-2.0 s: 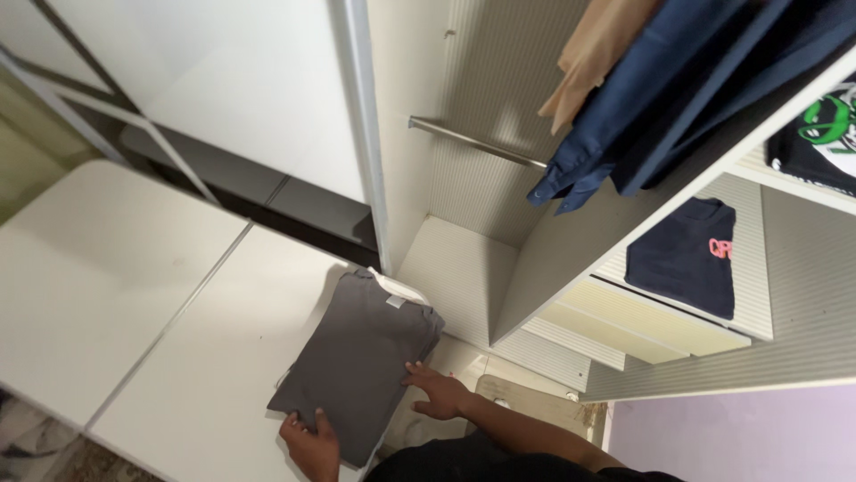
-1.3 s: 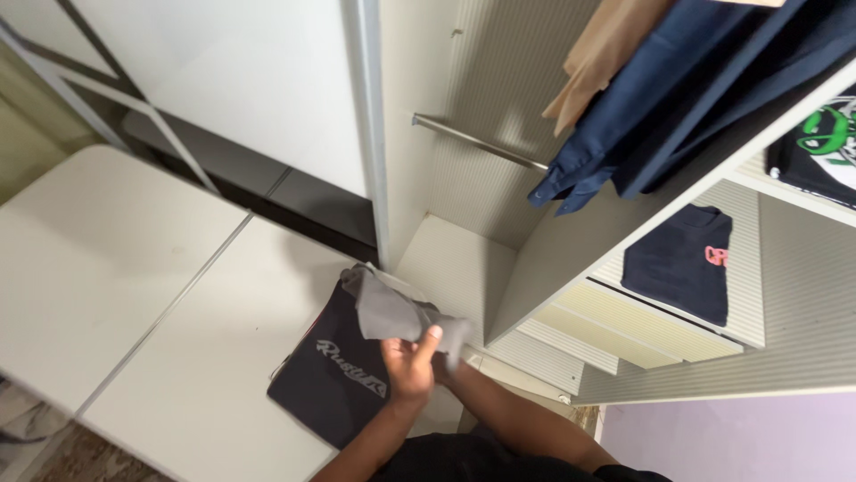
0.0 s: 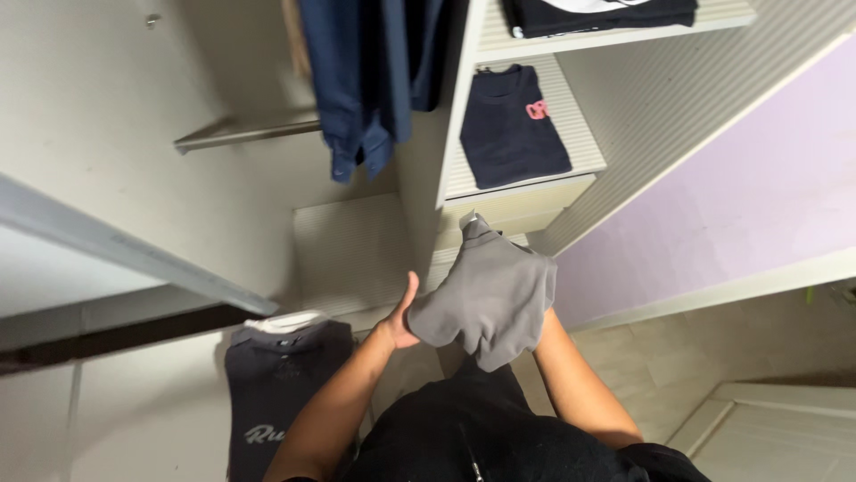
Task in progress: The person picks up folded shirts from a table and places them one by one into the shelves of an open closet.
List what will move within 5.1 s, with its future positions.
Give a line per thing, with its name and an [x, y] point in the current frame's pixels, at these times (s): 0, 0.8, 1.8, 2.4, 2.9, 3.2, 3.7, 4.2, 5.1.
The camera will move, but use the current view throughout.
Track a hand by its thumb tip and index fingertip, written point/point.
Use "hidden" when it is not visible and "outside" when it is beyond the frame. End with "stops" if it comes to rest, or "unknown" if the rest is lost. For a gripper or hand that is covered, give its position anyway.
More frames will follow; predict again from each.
warm gray plain T-shirt: [488, 295] [538, 193] [494, 162] [488, 132] [545, 122] stops
left hand: [409, 274]/[456, 291] [536, 163]/[516, 144] [488, 99]/[468, 92] [525, 105]/[499, 83] [524, 112]/[501, 82] [516, 166]/[509, 130] [411, 389]/[397, 381] [357, 471]/outside outside
right hand: [491, 265]/[470, 264] [630, 142]/[612, 129] [530, 79]/[531, 64] [524, 91]/[528, 71] [519, 95]/[518, 75] [531, 107]/[530, 98] [450, 323]/[443, 319] [394, 431]/[368, 417] [398, 429]/[371, 423]

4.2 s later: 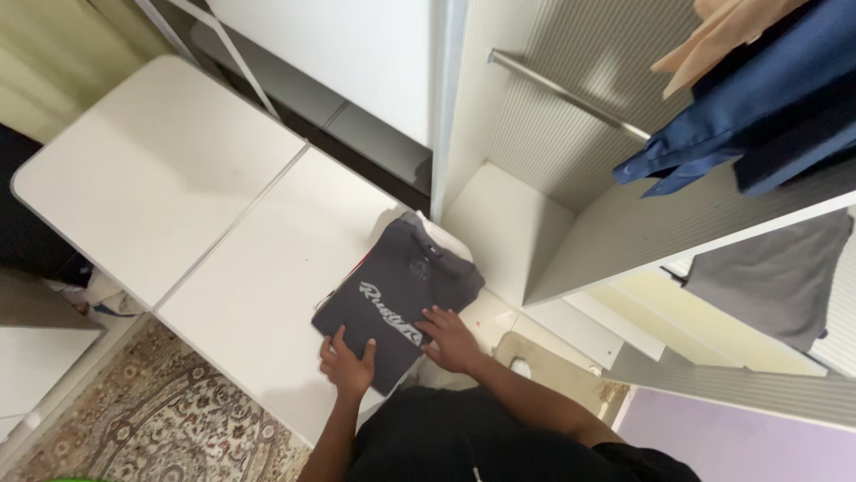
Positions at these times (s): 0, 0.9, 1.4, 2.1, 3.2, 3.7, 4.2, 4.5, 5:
charcoal T-shirt with white Rusty logo: [397, 301] [397, 301] [387, 304] [409, 285] [535, 327] [599, 363] [630, 382] [676, 394] outside
left hand: [373, 344]/[339, 329] [339, 343]/[326, 358] [353, 341]/[339, 356] [409, 309]/[409, 286] [468, 253]/[520, 277] [569, 310]/[577, 303] [607, 335]/[613, 325] [644, 346]/[652, 325] [790, 340]/[799, 323]
right hand: [424, 350]/[417, 323] [424, 353]/[413, 329] [420, 347]/[418, 329] [424, 284]/[406, 287] [577, 311]/[541, 300] [664, 365]/[614, 344] [678, 406]/[688, 378] [736, 424]/[756, 394] outside

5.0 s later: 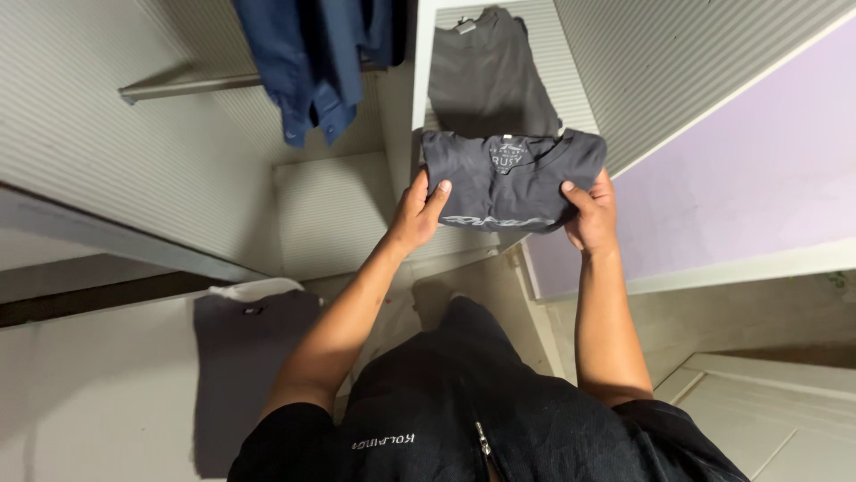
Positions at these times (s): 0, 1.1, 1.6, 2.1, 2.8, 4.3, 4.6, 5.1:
charcoal T-shirt with white Rusty logo: [508, 185] [487, 117] [491, 95] [510, 61] stops
slate gray plain T-shirt: [247, 375] [247, 375] [247, 375] [247, 375] [247, 375] [247, 375] [294, 323] [294, 332]
left hand: [447, 183]/[449, 160] [457, 44]/[448, 49] [491, 59]/[471, 38] [450, 205]/[445, 186] [320, 323]/[285, 308] [261, 409]/[244, 438] [249, 395]/[223, 415] [236, 400]/[228, 397]
right hand: [563, 186]/[572, 155] [505, 34]/[507, 31] [488, 52]/[494, 29] [480, 59]/[484, 40] [335, 310]/[318, 295] [316, 357]/[294, 340] [317, 356]/[294, 340] [302, 374]/[305, 365]

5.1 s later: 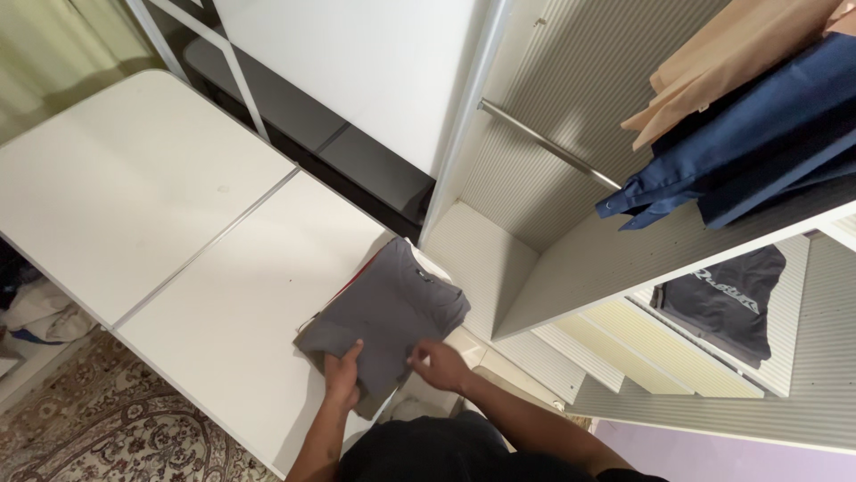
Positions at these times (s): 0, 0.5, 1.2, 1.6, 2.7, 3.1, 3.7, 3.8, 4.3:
slate gray plain T-shirt: [383, 319] [387, 300] [457, 329] [482, 367] [566, 396] [613, 383] [749, 432] [791, 437] outside
left hand: [361, 340]/[348, 329] [382, 315]/[363, 294] [390, 340]/[393, 333] [414, 326]/[454, 337] [537, 357]/[535, 352] [576, 357]/[576, 340] [704, 392]/[707, 370] [729, 397]/[732, 375] [823, 370]/[819, 346]
right hand: [409, 369]/[412, 363] [400, 315]/[385, 311] [477, 300]/[448, 296] [515, 336]/[480, 327] [637, 412]/[613, 390] [650, 413]/[652, 399] [785, 475]/[798, 466] outside/[842, 480] outside

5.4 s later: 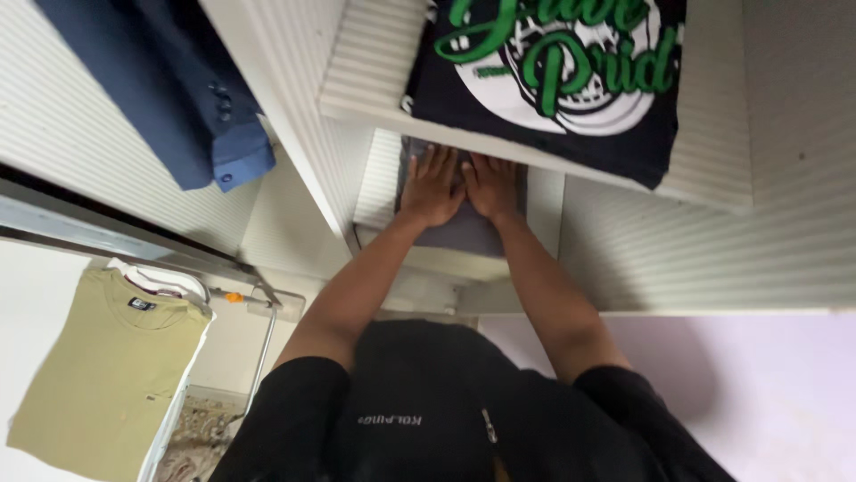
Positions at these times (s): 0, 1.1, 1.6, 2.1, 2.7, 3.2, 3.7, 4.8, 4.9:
slate gray plain T-shirt: [463, 201] [604, 134] stops
olive green T-shirt: [107, 382] [107, 382] [107, 382] [107, 382] [127, 359] [114, 359] [126, 359] [102, 368] [106, 371]
left hand: [466, 186]/[453, 148] [251, 365]/[242, 344] [113, 419]/[77, 418] [115, 421]/[73, 450] [117, 434]/[131, 442] [112, 430]/[120, 436] [96, 432]/[93, 447] [55, 427]/[45, 403] [68, 432]/[59, 413]
right hand: [467, 163]/[473, 144] [293, 330]/[294, 306] [164, 400]/[159, 372] [185, 381]/[177, 358] [209, 359]/[207, 342] [214, 360]/[216, 345] [200, 363]/[206, 349] [152, 414]/[158, 398] [161, 397]/[149, 395]

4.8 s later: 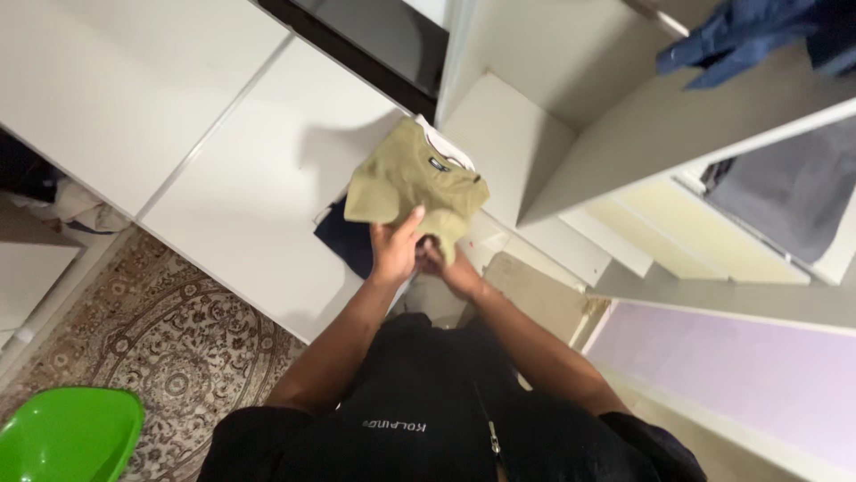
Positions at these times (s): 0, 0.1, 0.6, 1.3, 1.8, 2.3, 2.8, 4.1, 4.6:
olive green T-shirt: [415, 190] [427, 193] [552, 254] [663, 305] [812, 331] outside outside outside outside
left hand: [420, 212]/[409, 192] [442, 218]/[432, 202] [515, 321]/[504, 295] [590, 228]/[636, 243] [804, 292]/[807, 282] outside outside outside outside
right hand: [429, 245]/[424, 237] [450, 233]/[431, 229] [585, 225]/[550, 210] [728, 306]/[681, 274] outside outside outside outside outside

